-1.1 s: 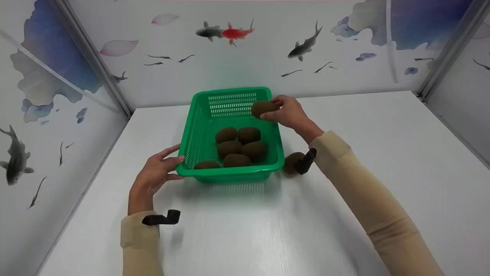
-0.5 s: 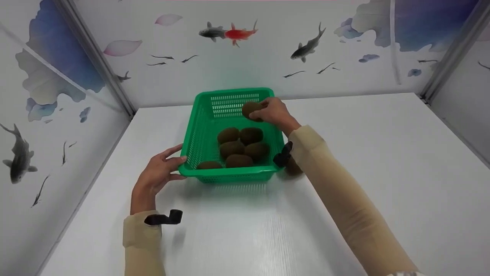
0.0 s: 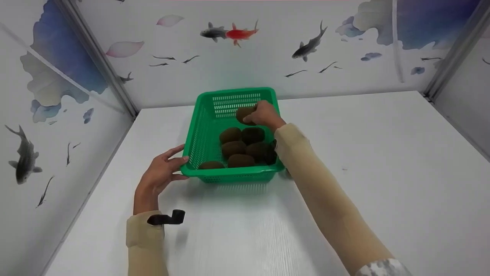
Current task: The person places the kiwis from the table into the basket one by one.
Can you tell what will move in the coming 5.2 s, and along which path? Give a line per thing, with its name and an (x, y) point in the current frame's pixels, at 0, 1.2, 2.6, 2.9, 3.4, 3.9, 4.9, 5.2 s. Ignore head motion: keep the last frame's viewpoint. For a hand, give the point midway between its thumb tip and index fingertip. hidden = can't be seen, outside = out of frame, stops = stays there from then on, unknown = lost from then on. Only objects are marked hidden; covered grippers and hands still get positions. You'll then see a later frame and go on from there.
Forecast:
right hand: (251, 117) (258, 117) (271, 112) (280, 119) (295, 135) (298, 147) (302, 159) (301, 161)

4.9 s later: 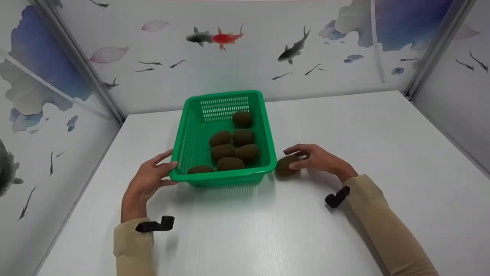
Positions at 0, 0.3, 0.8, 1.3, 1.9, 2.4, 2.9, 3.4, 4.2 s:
brown kiwi: (288, 166) (287, 165) (287, 165) (288, 158) (290, 145) (290, 136) (279, 124) (263, 112) (238, 116)
right hand: (290, 160) (289, 162) (288, 163) (289, 156) (293, 143) (294, 134) (283, 122) (267, 110) (241, 115)

